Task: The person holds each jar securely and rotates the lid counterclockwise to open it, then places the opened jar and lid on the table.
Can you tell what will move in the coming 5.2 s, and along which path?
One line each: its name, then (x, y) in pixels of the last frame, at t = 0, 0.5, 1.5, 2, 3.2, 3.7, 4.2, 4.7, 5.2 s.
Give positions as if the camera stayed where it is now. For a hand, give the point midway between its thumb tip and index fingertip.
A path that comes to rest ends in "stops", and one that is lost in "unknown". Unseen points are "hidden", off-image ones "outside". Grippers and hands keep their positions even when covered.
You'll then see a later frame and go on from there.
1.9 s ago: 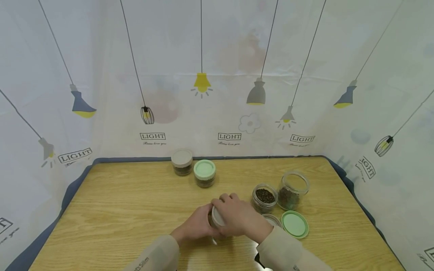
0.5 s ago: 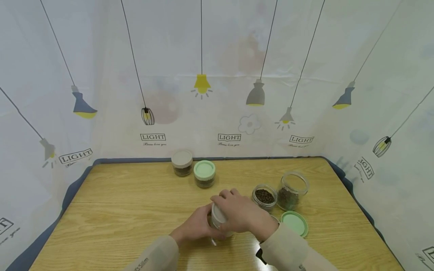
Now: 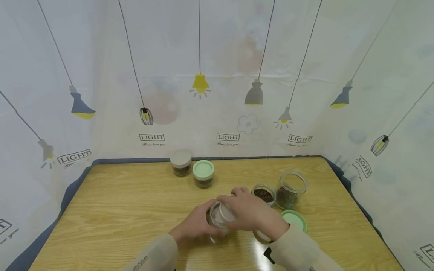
small clear jar with white contents: (218, 220) (221, 213) (229, 199) (231, 198) (233, 197) (235, 196) (236, 197) (240, 198) (240, 201)
gray round jar lid: (228, 211) (243, 213) (247, 230) (248, 233) (239, 232) stops
left hand: (226, 210) (224, 206) (231, 195) (232, 194) (233, 193) (235, 193) (236, 193) (239, 195) (239, 198)
right hand: (222, 208) (234, 210) (241, 225) (242, 227) (237, 227) (238, 230) (239, 229) (247, 225) (247, 225)

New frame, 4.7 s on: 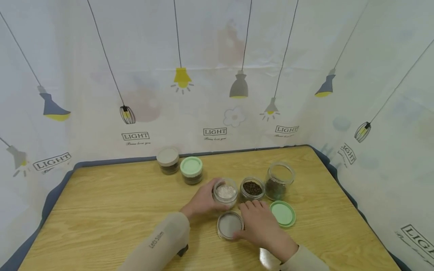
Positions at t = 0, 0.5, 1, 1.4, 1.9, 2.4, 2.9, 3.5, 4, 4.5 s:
left hand: (228, 190) (228, 194) (225, 192) (212, 194) (193, 196) (186, 185) (191, 175) (194, 169) (194, 169) (190, 172)
right hand: (236, 219) (236, 220) (235, 217) (233, 212) (221, 205) (206, 206) (201, 211) stops

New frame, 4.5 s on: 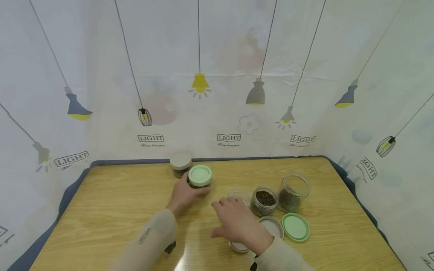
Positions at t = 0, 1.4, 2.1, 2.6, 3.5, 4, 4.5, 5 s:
small clear jar of dark beans: (199, 184) (197, 223) (199, 225) (198, 226) (199, 229) (198, 227) (198, 227) (199, 231)
mint green round jar lid: (200, 175) (199, 213) (203, 215) (202, 217) (203, 224) (204, 219) (204, 219) (205, 227)
left hand: (202, 177) (203, 211) (209, 215) (210, 218) (210, 220) (210, 218) (211, 219) (212, 223)
right hand: (212, 216) (200, 208) (200, 210) (200, 214) (199, 220) (201, 212) (201, 216) (199, 224)

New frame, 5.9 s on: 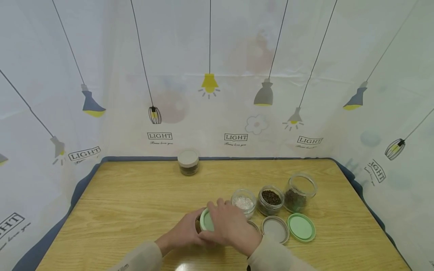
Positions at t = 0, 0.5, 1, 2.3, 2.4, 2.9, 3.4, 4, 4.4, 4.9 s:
right hand: (206, 217) (204, 225) (207, 213) (203, 210) (204, 212) (205, 214) (205, 219) (203, 212) (205, 217) (204, 225)

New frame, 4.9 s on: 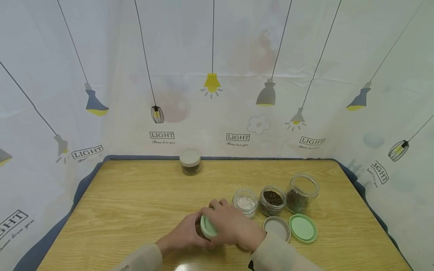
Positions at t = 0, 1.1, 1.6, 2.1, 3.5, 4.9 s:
small clear jar of dark beans: (205, 229) (208, 229) (202, 224) (196, 213) (213, 201) (214, 200)
mint green round jar lid: (212, 224) (215, 215) (220, 216) (220, 230) (223, 244) (220, 244)
left hand: (216, 222) (215, 222) (206, 218) (200, 209) (217, 197) (218, 196)
right hand: (205, 225) (210, 214) (215, 213) (214, 229) (217, 241) (220, 239)

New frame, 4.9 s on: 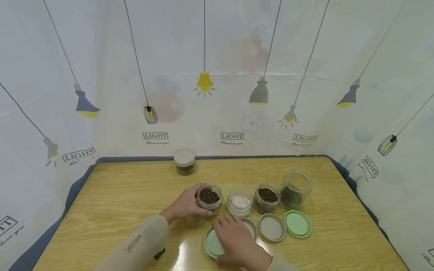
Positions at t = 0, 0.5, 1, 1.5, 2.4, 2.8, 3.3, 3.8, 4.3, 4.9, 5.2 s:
left hand: (213, 195) (214, 195) (214, 196) (214, 199) (215, 201) (215, 202) (214, 201) (200, 197) (185, 187) (180, 171) (183, 165)
right hand: (216, 238) (215, 237) (216, 238) (215, 237) (214, 237) (213, 237) (215, 237) (224, 230) (228, 203) (216, 195) (211, 196)

